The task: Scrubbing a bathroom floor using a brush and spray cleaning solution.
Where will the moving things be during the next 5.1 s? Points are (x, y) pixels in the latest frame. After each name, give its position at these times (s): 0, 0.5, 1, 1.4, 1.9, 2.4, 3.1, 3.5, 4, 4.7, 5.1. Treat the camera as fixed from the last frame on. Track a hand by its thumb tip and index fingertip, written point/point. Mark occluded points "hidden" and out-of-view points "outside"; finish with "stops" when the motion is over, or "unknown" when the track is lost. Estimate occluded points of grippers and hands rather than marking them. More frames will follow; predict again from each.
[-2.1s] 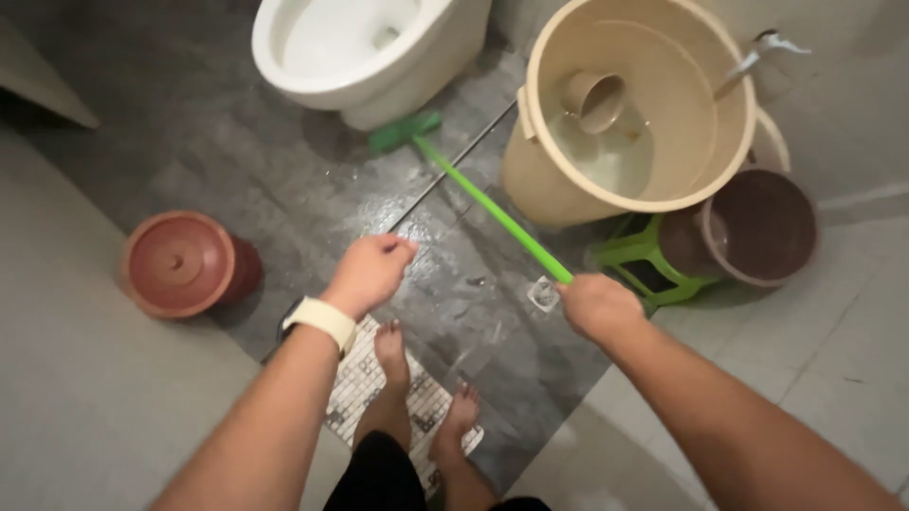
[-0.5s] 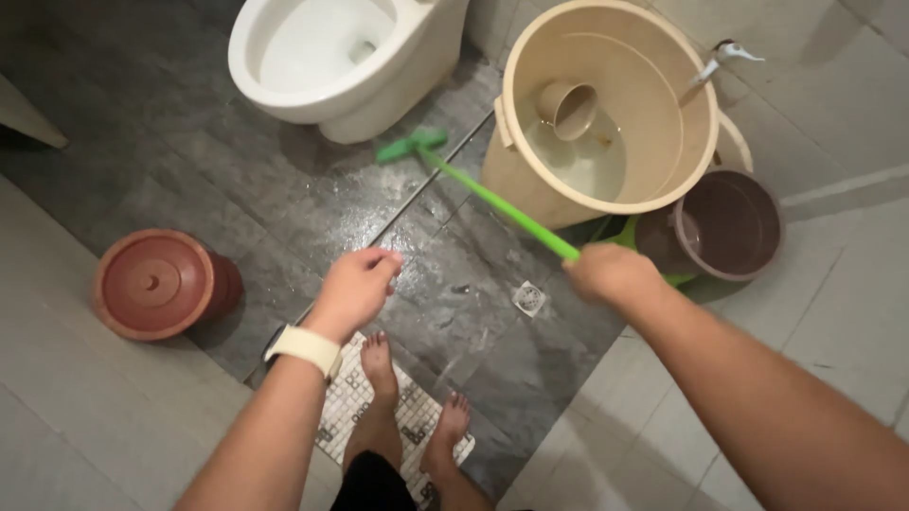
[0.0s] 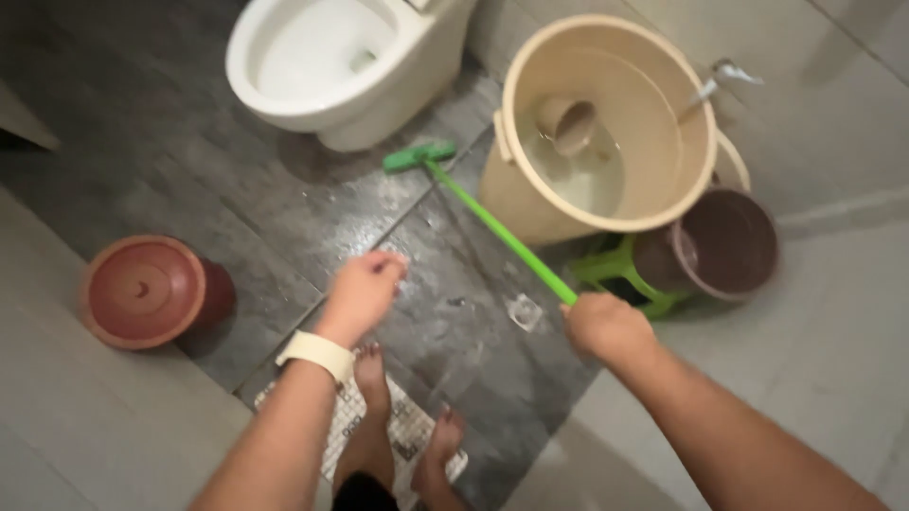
green long-handled scrub brush: (494, 226) (496, 255) (489, 247) (413, 235) (480, 201) (379, 158) (308, 102) (340, 82) (220, 170) (287, 122) (329, 111)
left hand: (398, 258)/(401, 268) (397, 266)/(399, 273) (373, 277)/(378, 283) (412, 263)/(408, 267) (485, 250)/(464, 273) (339, 172)/(347, 217) (264, 137)/(251, 157) (291, 117)/(282, 132) (81, 211)/(54, 238) (203, 153)/(178, 178) (266, 152)/(245, 171)
right hand: (562, 309)/(583, 322) (576, 351)/(596, 365) (569, 339)/(598, 348) (492, 312)/(522, 319) (529, 282)/(566, 324) (317, 219)/(312, 232) (289, 117)/(285, 169) (399, 93)/(393, 139) (287, 125)/(300, 153) (362, 172)/(371, 196) (350, 166)/(361, 192)

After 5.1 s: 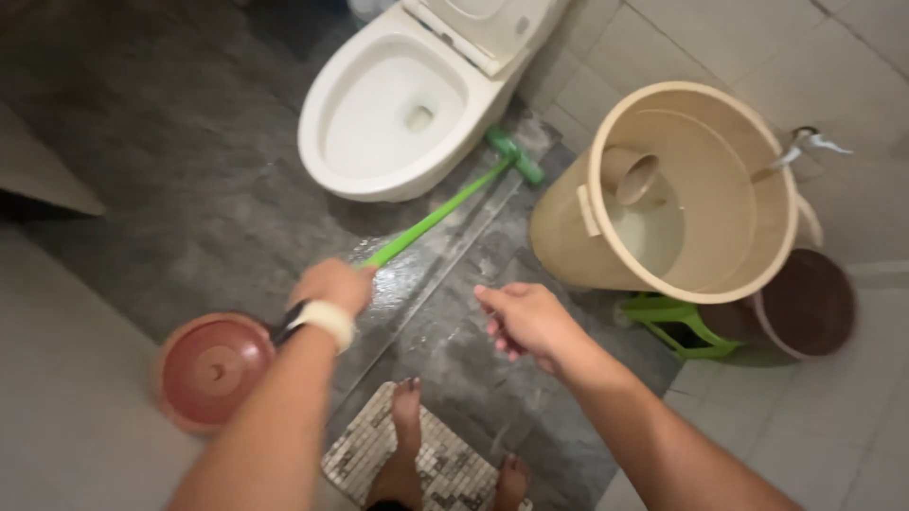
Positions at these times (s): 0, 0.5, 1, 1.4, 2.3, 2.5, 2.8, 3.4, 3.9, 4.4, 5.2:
green long-handled scrub brush: (433, 217) (416, 234) (367, 372) (401, 379) (438, 239) (437, 198) (483, 108) (545, 43) (507, 118) (406, 298) (377, 354)
left hand: (376, 267)/(348, 281) (352, 282)/(325, 298) (290, 471)/(248, 506) (345, 437)/(327, 448) (430, 173)/(432, 182) (441, 98)/(431, 120) outside/(480, 14) (574, 8)/outside (454, 206)/(480, 202) (321, 382)/(342, 382) (321, 417)/(331, 424)
right hand: (480, 293)/(489, 317) (505, 292)/(512, 315) (493, 344)/(504, 363) (496, 385)/(508, 389) (429, 206)/(429, 190) (443, 167)/(443, 154) (479, 86)/(485, 65) (538, 91)/(548, 75) (496, 290)/(488, 298) (269, 421)/(259, 423) (228, 417)/(244, 417)

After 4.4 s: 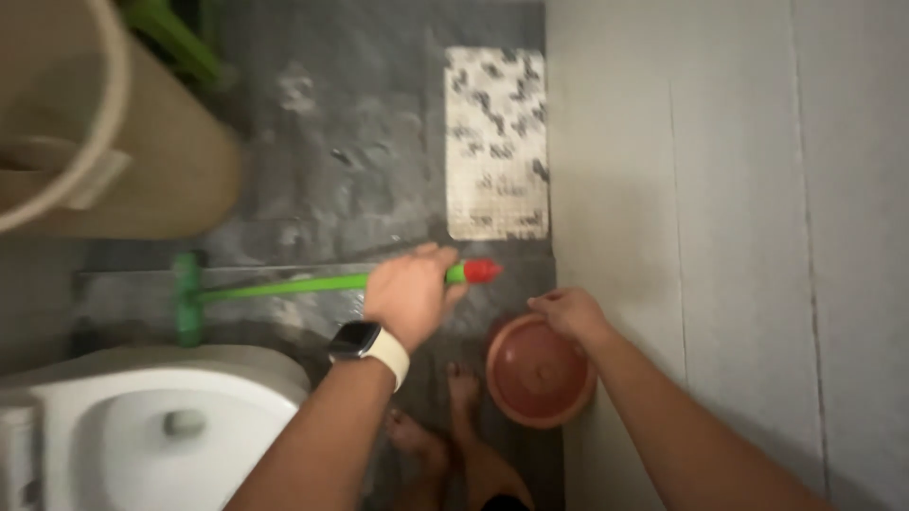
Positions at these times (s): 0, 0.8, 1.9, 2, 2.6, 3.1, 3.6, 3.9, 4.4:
green long-handled scrub brush: (330, 284) (418, 268) (332, 139) (324, 128) (354, 56) (370, 59) (325, 23) (236, 57) (77, 93)
red lidded bucket: (540, 370) (539, 381) (465, 158) (465, 126) (511, 14) (517, 16) outside stops
left hand: (462, 290)/(448, 274) (500, 268)/(498, 256) (402, 95)/(389, 86) (393, 80)/(381, 72) (402, 21)/(396, 17) (421, 32)/(415, 32) outside (323, 33)/(305, 21) (146, 125)/(134, 140)
right hand: (532, 303)/(540, 309) (559, 333)/(550, 323) (523, 161)/(523, 160) (520, 136)/(520, 137) (537, 44)/(532, 43) (542, 53)/(539, 53) outside (340, 6)/(357, 12) outside

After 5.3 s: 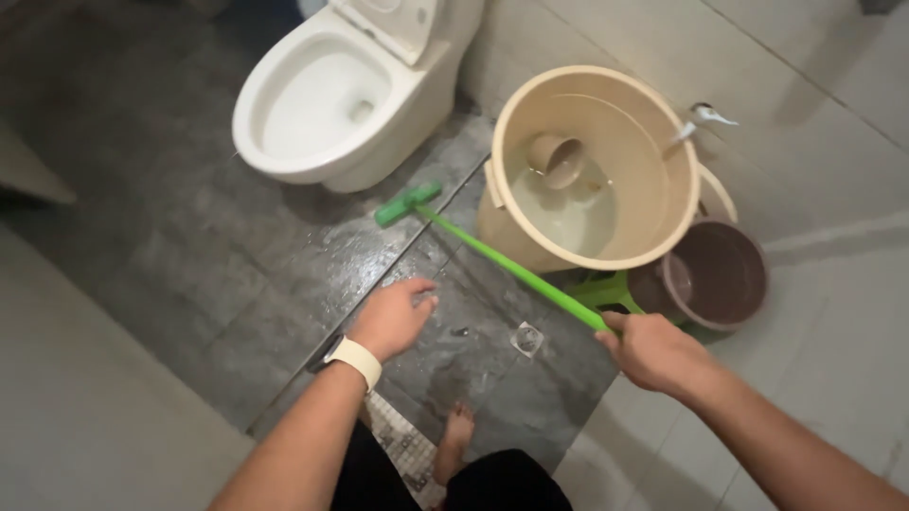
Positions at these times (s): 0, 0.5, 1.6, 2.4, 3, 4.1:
green long-handled scrub brush: (508, 264) (515, 289) (453, 282) (401, 280) (395, 269) (496, 294)
left hand: (434, 300)/(431, 286) (379, 316)/(374, 308) (331, 317)/(326, 306) (269, 298)/(274, 288) (355, 357)/(352, 344) (331, 375)/(326, 362)
right hand: (596, 328)/(600, 311) (621, 358)/(630, 340) (548, 335)/(563, 334) (471, 371)/(489, 370) (497, 315)/(513, 305) (631, 346)/(653, 336)

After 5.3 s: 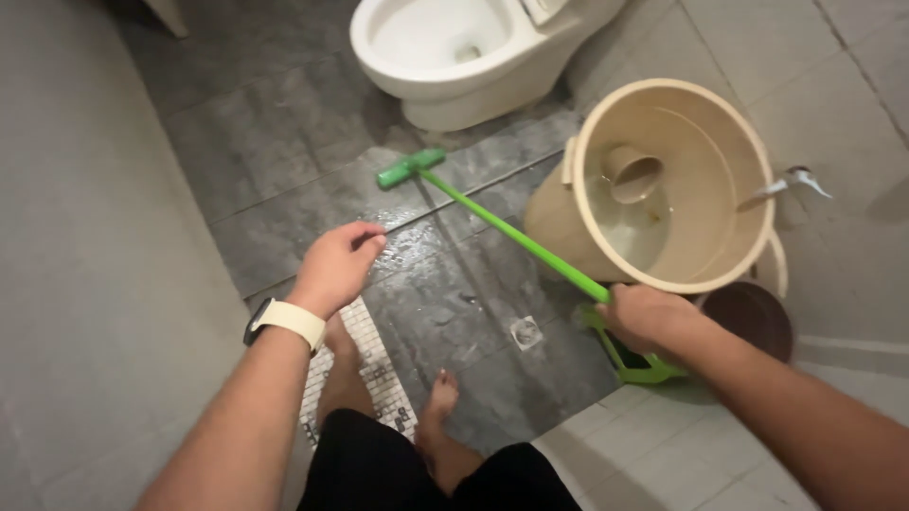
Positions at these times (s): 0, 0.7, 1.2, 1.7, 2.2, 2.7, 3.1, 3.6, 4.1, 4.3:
green long-handled scrub brush: (511, 233) (455, 241) (469, 206) (368, 92) outside outside outside outside outside outside
left hand: (381, 240)/(380, 233) (296, 235)/(296, 229) (350, 231)/(349, 226) (395, 112)/(372, 93) outside outside outside outside outside outside
right hand: (602, 307)/(626, 308) (566, 287)/(590, 285) (557, 268)/(576, 275) (391, 105)/(397, 121) outside outside outside outside outside outside

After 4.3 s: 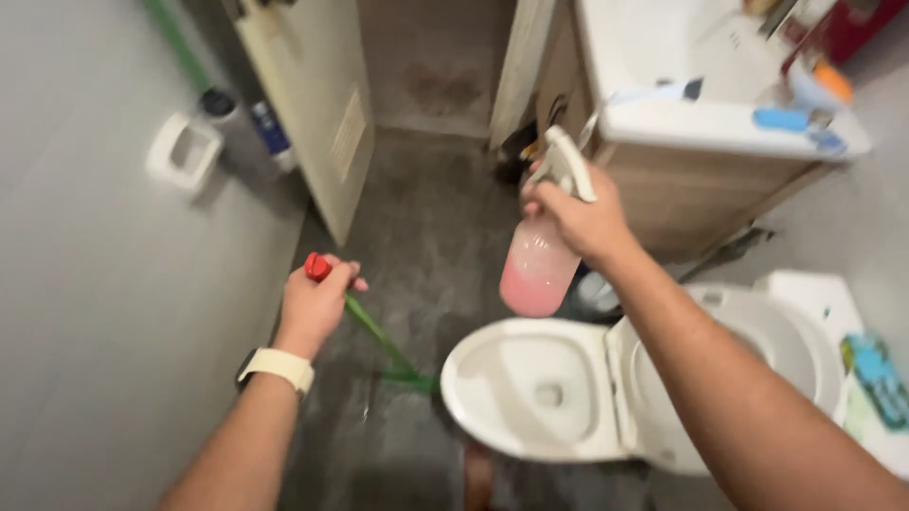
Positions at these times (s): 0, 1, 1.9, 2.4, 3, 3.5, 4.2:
green long-handled scrub brush: (369, 324) outside outside outside outside outside outside
pink spray bottle: (544, 253) outside outside outside outside outside outside
left hand: (349, 266)/(352, 278) outside outside outside outside outside outside
right hand: (540, 187)/(538, 168) outside outside outside outside outside outside

